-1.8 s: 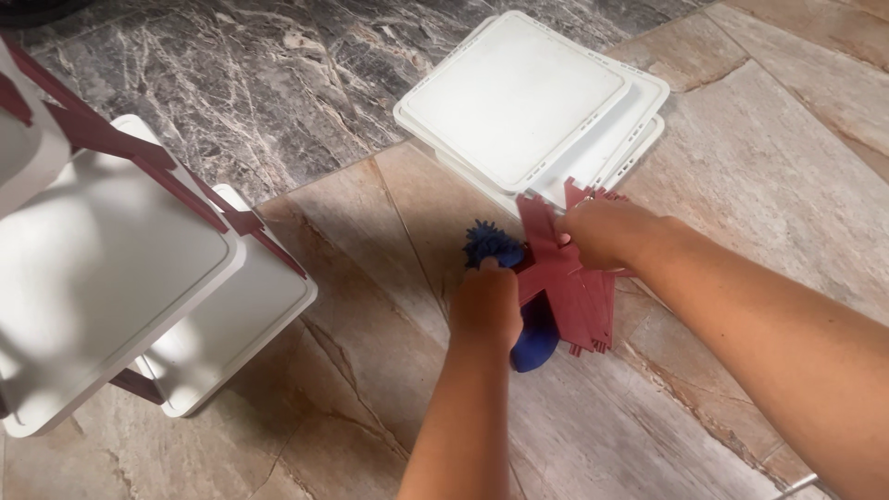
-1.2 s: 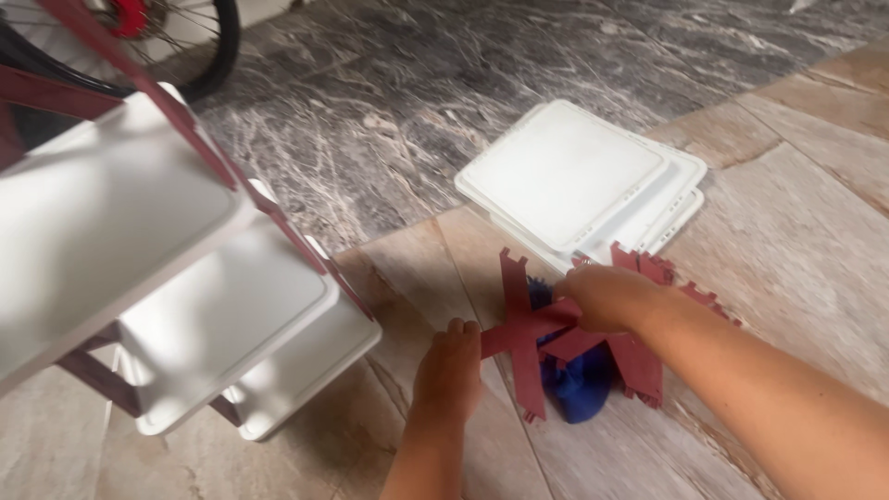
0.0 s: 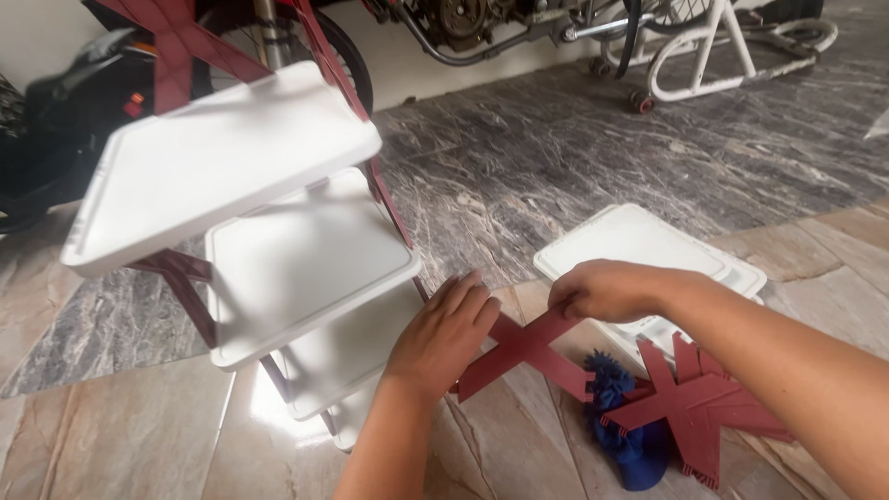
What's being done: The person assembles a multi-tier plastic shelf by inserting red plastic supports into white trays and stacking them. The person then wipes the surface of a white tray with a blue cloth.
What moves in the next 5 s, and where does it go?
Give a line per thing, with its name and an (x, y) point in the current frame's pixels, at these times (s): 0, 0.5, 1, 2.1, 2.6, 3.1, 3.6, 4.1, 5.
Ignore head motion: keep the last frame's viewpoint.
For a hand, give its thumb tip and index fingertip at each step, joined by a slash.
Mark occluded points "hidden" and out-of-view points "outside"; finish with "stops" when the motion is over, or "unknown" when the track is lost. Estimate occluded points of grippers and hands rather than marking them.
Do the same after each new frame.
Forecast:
red X-shaped plastic support: (524, 344) (536, 285) (519, 226) (351, 121) (268, 88) (164, 69) (141, 84) (89, 71) (95, 80)
left hand: (471, 324)/(484, 309) (497, 274)/(504, 242) (470, 219)/(485, 174) (195, 176)/(186, 163) (186, 212)/(197, 225) (197, 217)/(194, 203) (214, 221)/(121, 220) (180, 213)/(122, 204) (182, 234)/(124, 205)
right hand: (570, 316)/(556, 312) (590, 272)/(582, 261) (580, 221)/(568, 210) (415, 129)/(413, 128) (328, 117)/(334, 120) (234, 111)/(240, 113) (200, 97)/(207, 129) (126, 120)/(133, 120) (99, 129)/(132, 120)

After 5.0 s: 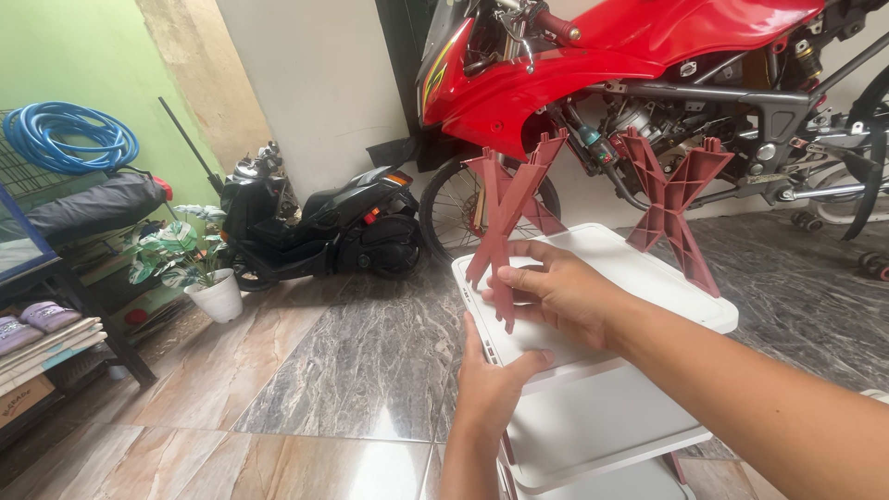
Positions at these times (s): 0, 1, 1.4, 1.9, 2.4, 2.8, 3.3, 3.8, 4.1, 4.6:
red X-shaped plastic support: (499, 231) (499, 233) (499, 234) (482, 240) (475, 248) (488, 247) (469, 260) (473, 253) (470, 263) (487, 291)
left hand: (547, 359)/(463, 315) (558, 365)/(464, 315) (559, 365)/(465, 314) (566, 365)/(465, 314) (568, 365)/(470, 311) (570, 366)/(470, 311) (569, 369)/(498, 306) (566, 361)/(468, 305) (470, 359)/(474, 323) (463, 327)/(455, 285)
right hand: (505, 268)/(499, 256) (502, 276)/(498, 263) (502, 279)/(500, 264) (489, 289)/(483, 275) (485, 296)/(482, 282) (496, 293)/(490, 277) (482, 301)/(478, 284) (482, 307)/(481, 291) (480, 312)/(480, 293) (488, 346)/(485, 324)

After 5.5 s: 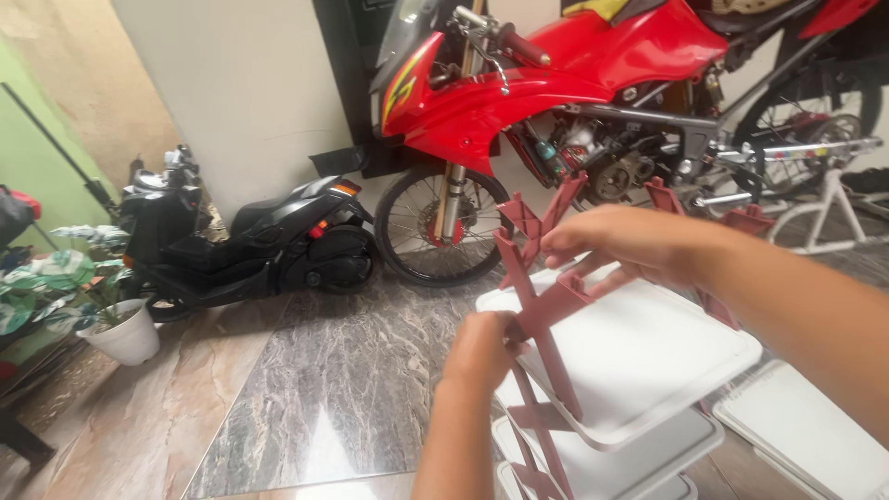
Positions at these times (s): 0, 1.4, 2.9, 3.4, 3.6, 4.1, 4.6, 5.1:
red X-shaped plastic support: (535, 315) (532, 314) (520, 319) (516, 316) (520, 316) (518, 321) stops
left hand: (522, 346)/(525, 328) (525, 359)/(494, 331) (521, 361)/(500, 341) (521, 366)/(492, 345) (529, 374)/(510, 353) (519, 388)/(530, 362) (551, 378)/(535, 373) (556, 384)/(539, 376)
right hand: (554, 237)/(544, 253) (540, 325)/(572, 307) (519, 335)/(536, 318) (528, 310)/(524, 303) (531, 306)/(516, 299) (520, 325)/(529, 317) (507, 344)/(533, 318) (515, 337)/(541, 326)

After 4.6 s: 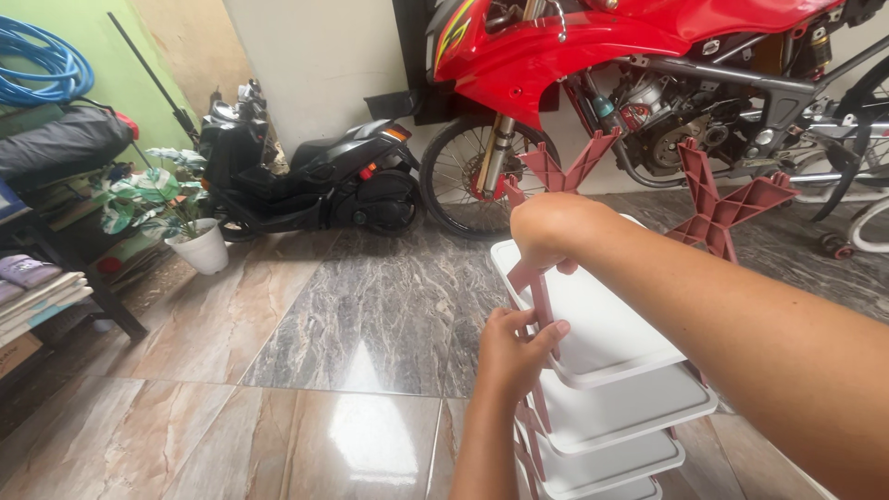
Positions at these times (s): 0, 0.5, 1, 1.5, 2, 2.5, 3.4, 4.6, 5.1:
left hand: (565, 328)/(551, 322) (569, 334)/(555, 325) (568, 337)/(554, 329) (575, 347)/(558, 339) (571, 338)/(554, 332) (556, 332)/(554, 325) (531, 318)/(524, 310) (534, 326)/(524, 319) (534, 322)/(519, 320)
right hand: (526, 289)/(557, 268) (535, 283)/(564, 276) (527, 289)/(562, 275) (561, 277)/(551, 266) (540, 274)/(557, 275) (512, 244)/(532, 245) (528, 264)/(539, 264) (526, 269)/(538, 263) (524, 267)/(528, 267)

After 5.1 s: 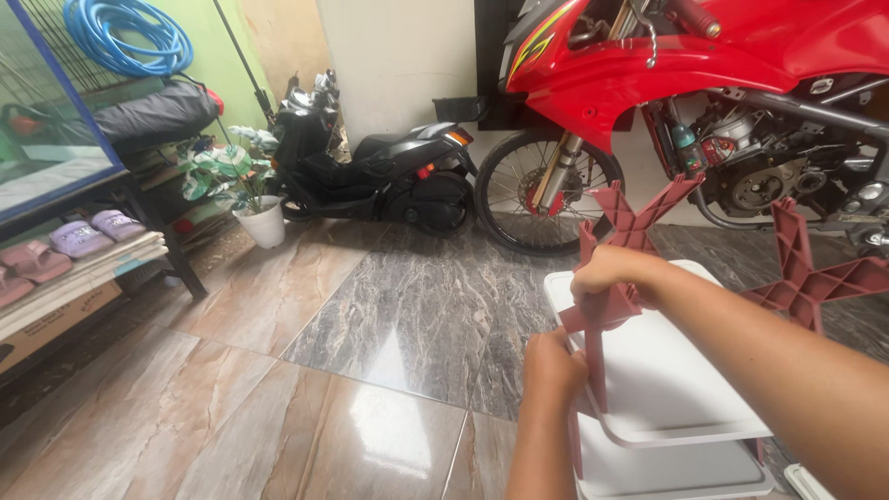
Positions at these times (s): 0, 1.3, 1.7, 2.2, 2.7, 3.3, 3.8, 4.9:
red X-shaped plastic support: (592, 314) (587, 290) (572, 303) (568, 311) (568, 315) (574, 312) (576, 303) (587, 273)
left hand: (585, 351)/(569, 347) (593, 268)/(572, 278) (589, 302)/(571, 307) (588, 310)/(572, 313) (587, 305)/(576, 310) (594, 286)/(576, 303) (577, 248)/(557, 273) (648, 368)/(647, 316)
right hand: (582, 296)/(585, 295) (610, 262)/(606, 296) (596, 291)/(626, 314) (602, 313)/(617, 325) (600, 316)/(614, 327) (600, 311)/(610, 321) (597, 321)/(607, 268) (712, 364)/(681, 321)

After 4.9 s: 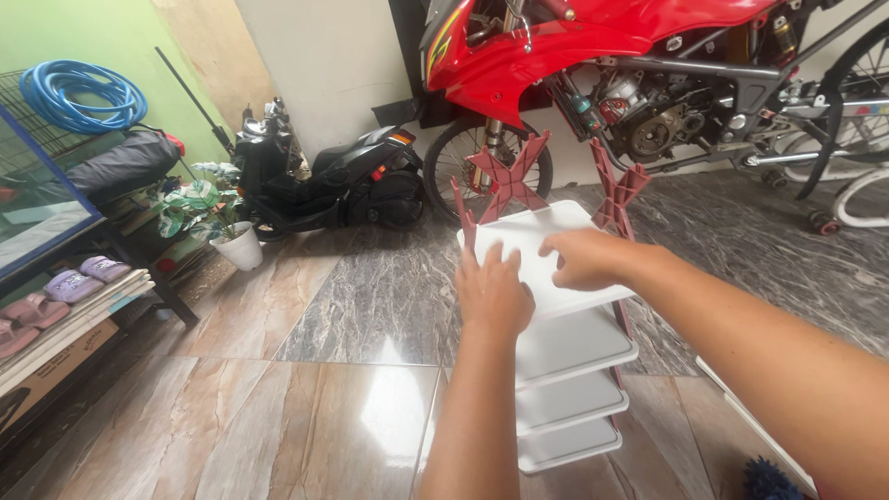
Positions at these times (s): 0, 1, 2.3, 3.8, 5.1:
left hand: (519, 289)/(514, 252) (517, 313)/(516, 313) (529, 307)/(505, 279) (729, 430)/(718, 391) (759, 467)/(752, 432)
right hand: (564, 278)/(546, 253) (584, 303)/(575, 293) (575, 306)/(564, 286) (797, 412)/(757, 381) (809, 463)/(792, 433)

